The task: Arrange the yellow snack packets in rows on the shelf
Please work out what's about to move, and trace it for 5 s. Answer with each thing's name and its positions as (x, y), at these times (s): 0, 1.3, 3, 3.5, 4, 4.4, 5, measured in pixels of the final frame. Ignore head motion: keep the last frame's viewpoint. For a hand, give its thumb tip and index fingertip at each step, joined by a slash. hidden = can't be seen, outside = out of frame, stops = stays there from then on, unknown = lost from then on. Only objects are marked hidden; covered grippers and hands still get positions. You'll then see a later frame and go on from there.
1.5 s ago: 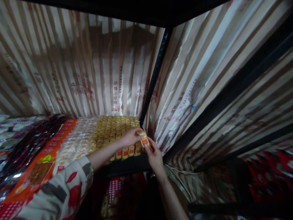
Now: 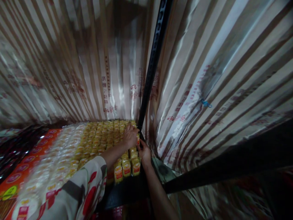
right hand: (138, 144)/(138, 139) (137, 144)/(139, 136) outside unknown

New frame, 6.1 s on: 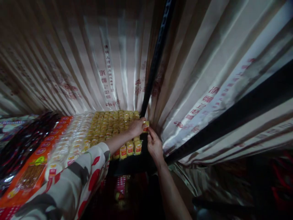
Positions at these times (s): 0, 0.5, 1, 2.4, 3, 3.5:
yellow snack packet: (146, 125) (142, 129) (141, 128) (140, 129) hidden hidden
left hand: (146, 125)/(146, 121) (142, 128)/(142, 127) stops
right hand: (149, 135)/(147, 127) (146, 138)/(144, 132) (146, 131)/(146, 128) (147, 137)/(140, 135) (146, 135)/(140, 133) unknown

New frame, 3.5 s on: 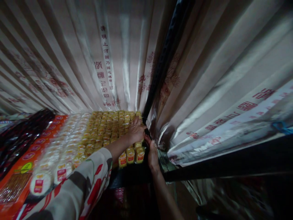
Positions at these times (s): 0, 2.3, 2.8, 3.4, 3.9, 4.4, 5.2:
yellow snack packet: hidden hidden hidden (116, 200) (124, 201) (133, 195) (148, 135)

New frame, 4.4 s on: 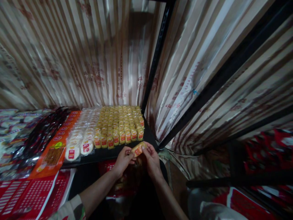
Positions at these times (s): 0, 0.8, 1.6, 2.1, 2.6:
yellow snack packet: (138, 150) (144, 121) (142, 128) hidden hidden
left hand: (135, 151)/(132, 151) (145, 119)/(145, 114) (144, 124)/(144, 123) (144, 122)/(144, 121) (144, 120)/(144, 120)
right hand: (143, 147)/(143, 143) (152, 130)/(149, 128) (149, 128)/(145, 126) (150, 121)/(145, 119) (148, 118)/(143, 117)

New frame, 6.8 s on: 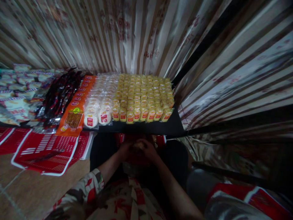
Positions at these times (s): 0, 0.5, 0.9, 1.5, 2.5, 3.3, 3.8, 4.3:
yellow snack packet: (139, 145) (148, 142) (151, 141) (167, 137) (180, 108) (174, 110) (170, 110) (170, 108)
left hand: (135, 142)/(137, 142) (144, 144)/(141, 141) (147, 142)/(152, 146) (170, 140)/(164, 133) (183, 107)/(191, 104) (178, 104)/(178, 105) (175, 129)/(180, 128) (167, 129)/(171, 122)
right hand: (141, 147)/(137, 142) (158, 145)/(154, 139) (162, 143)/(160, 138) (177, 137)/(174, 139) (182, 116)/(184, 110) (176, 114)/(176, 109) (172, 113)/(173, 108) (171, 113)/(173, 109)

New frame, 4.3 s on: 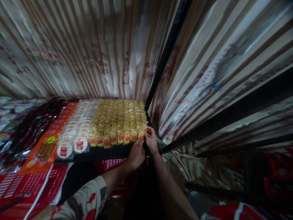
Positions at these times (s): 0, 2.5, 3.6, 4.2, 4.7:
yellow snack packet: hidden hidden (133, 167) (150, 144) (151, 133)
left hand: (141, 149)/(145, 142) (112, 174)/(113, 174) (126, 164)/(129, 159) (149, 141)/(150, 137) (148, 128)/(151, 129)
right hand: (145, 133)/(146, 128) (117, 175)/(114, 173) (143, 164)/(132, 172) (147, 149)/(152, 141) (148, 137)/(153, 132)

